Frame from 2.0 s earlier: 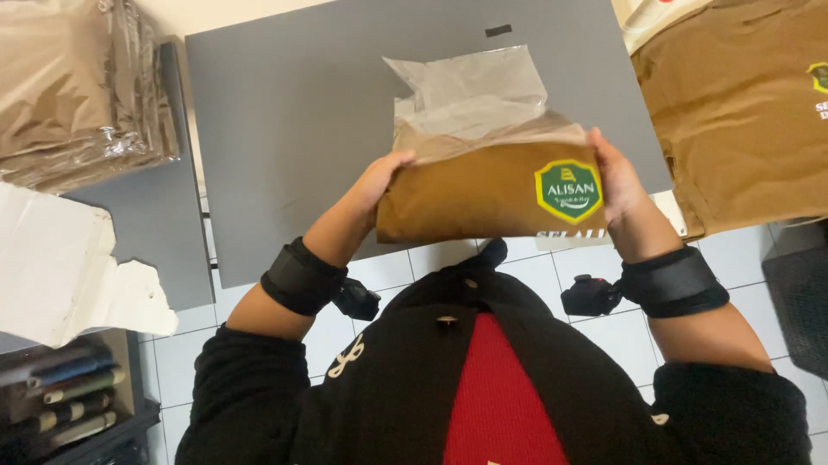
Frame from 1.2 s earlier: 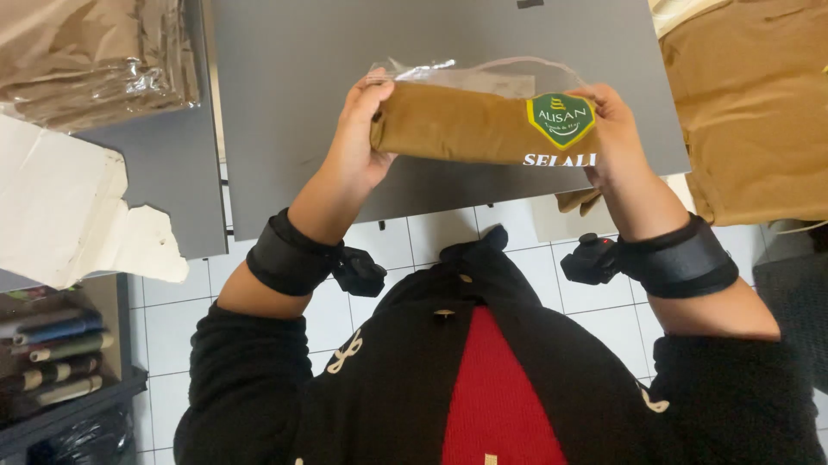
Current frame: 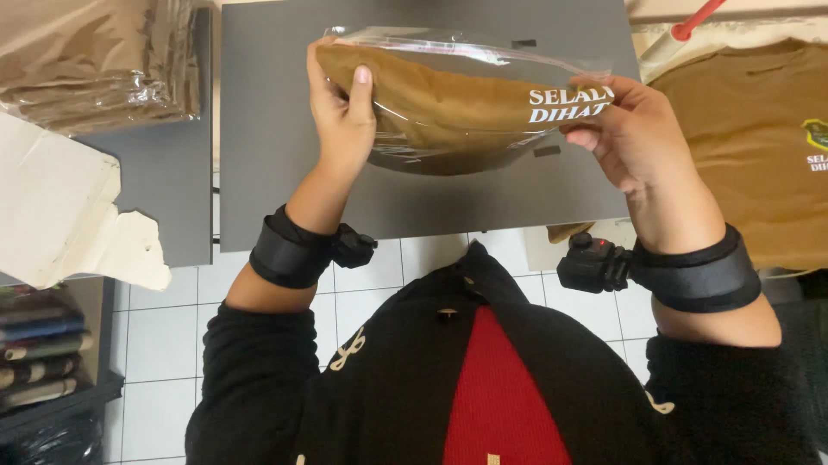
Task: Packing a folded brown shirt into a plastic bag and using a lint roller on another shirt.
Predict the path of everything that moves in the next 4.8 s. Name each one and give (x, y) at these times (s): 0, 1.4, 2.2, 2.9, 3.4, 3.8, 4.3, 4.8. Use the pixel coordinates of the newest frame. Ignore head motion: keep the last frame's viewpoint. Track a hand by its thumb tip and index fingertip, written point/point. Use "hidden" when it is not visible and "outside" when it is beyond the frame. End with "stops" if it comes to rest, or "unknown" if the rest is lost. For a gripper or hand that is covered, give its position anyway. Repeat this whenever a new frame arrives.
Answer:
folded brown shirt: (459, 111) (468, 145) (473, 154) (448, 160) (452, 167) (453, 172) (455, 179) (449, 187)
clear plastic bag: (463, 98) (476, 153) (485, 167) (451, 175) (455, 182) (455, 185) (456, 185) (450, 191)
left hand: (359, 67)/(340, 35) (482, 268)/(481, 266) (419, 223)/(435, 199) (416, 226)/(417, 192) (378, 273)/(377, 248) (401, 256)/(401, 260) (387, 263)/(394, 265) (364, 297)/(366, 298)
right hand: (581, 103)/(573, 81) (530, 224)/(515, 238) (524, 262)/(533, 265) (541, 225)/(544, 223) (534, 250)/(538, 246) (530, 233)/(527, 231) (526, 247)/(528, 248) (511, 262)/(512, 261)

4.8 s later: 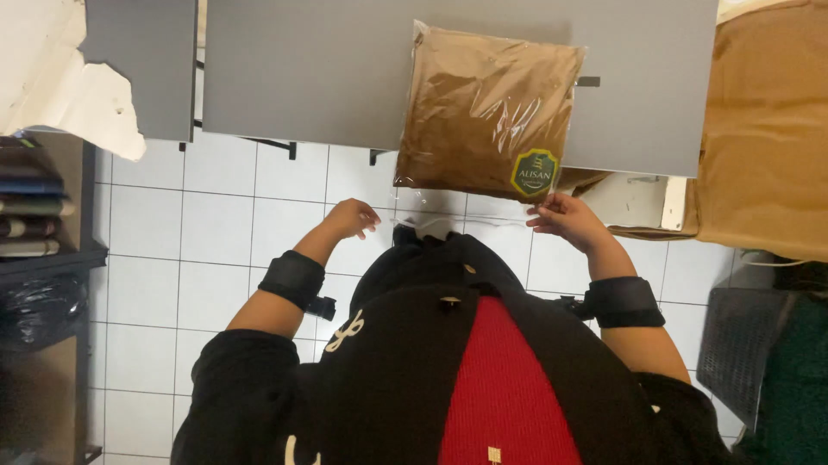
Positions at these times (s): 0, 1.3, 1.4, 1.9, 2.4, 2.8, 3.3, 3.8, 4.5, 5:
folded brown shirt: (489, 114) (486, 114) (487, 116) (484, 121) (513, 93) (529, 87) (504, 69) outside outside outside
clear plastic bag: (489, 119) (486, 114) (487, 116) (484, 121) (513, 93) (529, 87) (504, 69) outside outside outside
left hand: (376, 223)/(378, 225) (402, 159)/(402, 157) (402, 162)/(399, 151) (396, 161)/(374, 148) (451, 155)/(428, 130) (480, 165)/(462, 139) (461, 147)/(443, 127) (298, 44)/(256, 33) outside outside
right hand: (541, 209)/(541, 209) (548, 170)/(533, 172) (544, 173)/(533, 171) (547, 179)/(571, 158) (609, 105)/(672, 66) (544, 150)/(523, 156) (577, 113)/(545, 119) outside outside outside

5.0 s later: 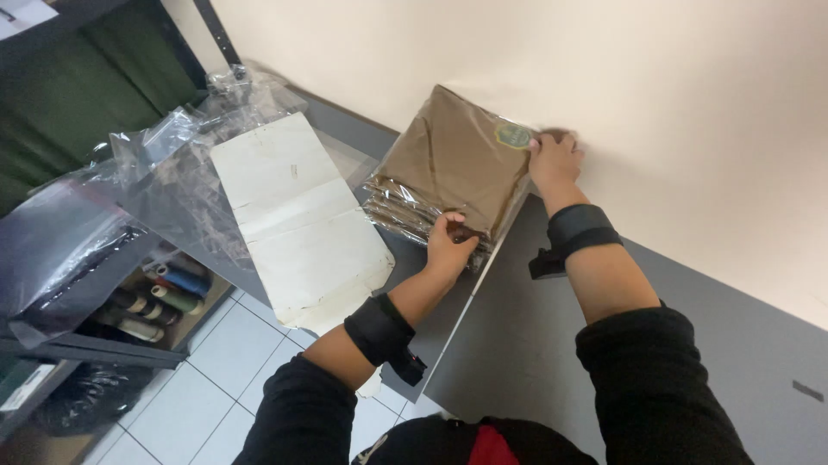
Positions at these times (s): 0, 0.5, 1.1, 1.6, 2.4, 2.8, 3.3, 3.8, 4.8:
folded brown shirt: (455, 161) (505, 156) stops
clear plastic bag: (455, 161) (505, 156) stops
left hand: (477, 238)/(463, 221) (464, 313)/(475, 292) (606, 448)/(617, 422) outside/(661, 443) (588, 459)/(603, 432) outside outside outside outside
right hand: (533, 146)/(546, 137) (639, 308)/(648, 288) outside outside outside outside outside outside outside

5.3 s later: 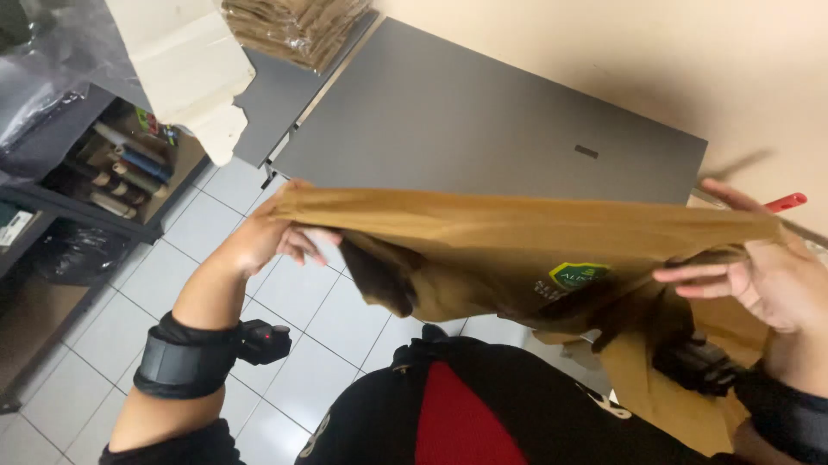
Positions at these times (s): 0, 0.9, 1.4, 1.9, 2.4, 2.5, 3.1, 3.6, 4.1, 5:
brown long-sleeved shirt: (505, 252) (479, 137) (490, 149) (519, 178) (528, 194) (519, 192) (497, 177) (495, 183) (479, 170) (468, 162)
lint roller with red handle: (776, 205) (776, 205) (776, 205) (776, 205) (776, 205) (753, 235) (621, 282) (612, 267) (577, 248) (433, 224)
left hand: (299, 205)/(313, 193) (395, 171)/(426, 141) (354, 144)/(387, 117) (376, 177)/(399, 157) (395, 219)/(406, 191) (393, 214)/(403, 185) (389, 193)/(398, 166) (405, 173)/(412, 147) (391, 202)/(405, 179) (388, 218)/(412, 164)
right hand: (730, 207)/(703, 180) (505, 212)/(526, 183) (496, 274)/(555, 252) (604, 260)/(633, 237) (783, 234)/(784, 216) (780, 247)/(791, 242) (595, 324)/(606, 327) (618, 316)/(630, 312) (587, 297)/(596, 301) (448, 280)/(465, 268)

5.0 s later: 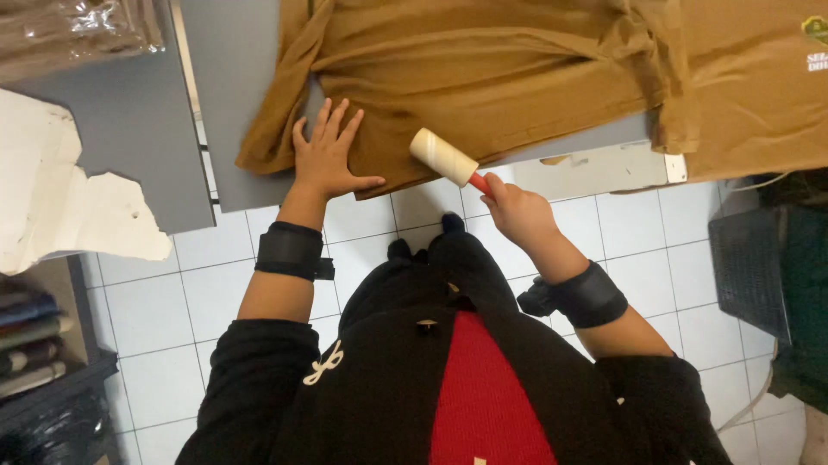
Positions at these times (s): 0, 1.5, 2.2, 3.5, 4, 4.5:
brown long-sleeved shirt: (472, 71) (465, 56) (463, 62) (448, 66) (455, 68) (469, 59)
lint roller with red handle: (453, 163) (610, 126) (632, 110) (499, 136) (496, 128) (405, 173)
left hand: (383, 190)/(361, 117) (378, 195)/(358, 121) (371, 168)/(356, 119) (341, 145)/(345, 123) (337, 147)/(338, 118) (336, 146)/(337, 114)
right hand: (484, 202)/(491, 180) (597, 172)/(618, 163) (614, 155)/(637, 149) (520, 170)/(532, 168) (509, 157)/(526, 157) (444, 194)/(456, 185)

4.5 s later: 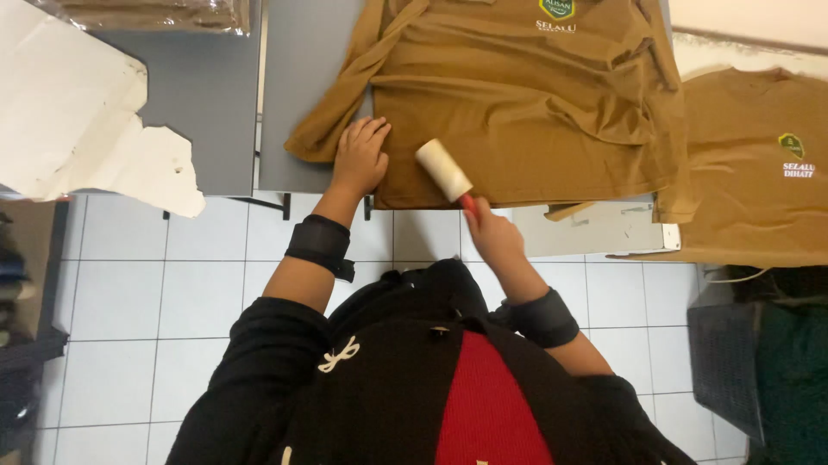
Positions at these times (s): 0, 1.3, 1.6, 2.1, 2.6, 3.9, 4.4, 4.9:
brown long-sleeved shirt: (511, 97) (531, 88) (526, 92) (522, 87) (518, 84) (500, 90) (496, 93) (499, 100)
lint roller with red handle: (450, 178) (646, 156) (645, 154) (557, 152) (624, 146) (486, 171) (620, 164) (508, 175)
left hand: (381, 153)/(387, 126) (388, 155)/(396, 128) (387, 156)/(394, 126) (387, 157)/(395, 124) (399, 167)/(396, 151) (395, 176)/(383, 125) (391, 175)/(380, 126) (386, 178)/(379, 128)
right hand: (470, 211)/(481, 205) (627, 187)/(642, 196) (626, 184)/(641, 192) (555, 191)/(568, 195) (607, 181)/(620, 190) (502, 209)/(518, 207) (598, 195)/(615, 205) (519, 211)/(534, 214)

